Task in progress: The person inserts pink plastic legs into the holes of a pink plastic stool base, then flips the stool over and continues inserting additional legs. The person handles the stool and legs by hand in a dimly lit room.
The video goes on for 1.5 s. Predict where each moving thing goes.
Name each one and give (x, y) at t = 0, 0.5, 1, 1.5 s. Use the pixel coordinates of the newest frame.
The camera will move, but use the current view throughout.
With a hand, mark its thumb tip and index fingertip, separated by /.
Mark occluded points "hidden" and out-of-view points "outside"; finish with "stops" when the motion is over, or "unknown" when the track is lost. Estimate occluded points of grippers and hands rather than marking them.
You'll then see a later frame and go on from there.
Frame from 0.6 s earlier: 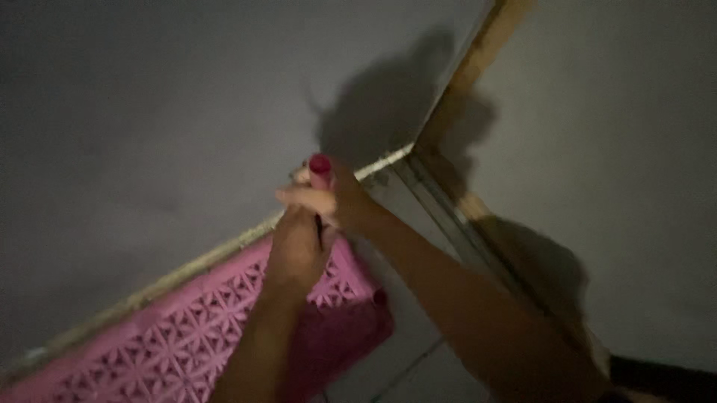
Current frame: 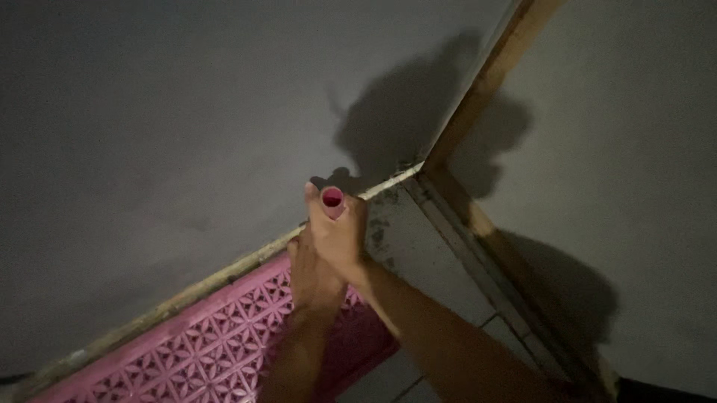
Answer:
pink plastic tube leg: (333, 209) (338, 193) (343, 189) (335, 190)
right hand: (311, 193)/(317, 220) (303, 206)/(311, 209) (308, 201)/(334, 209) (299, 209)/(328, 216)

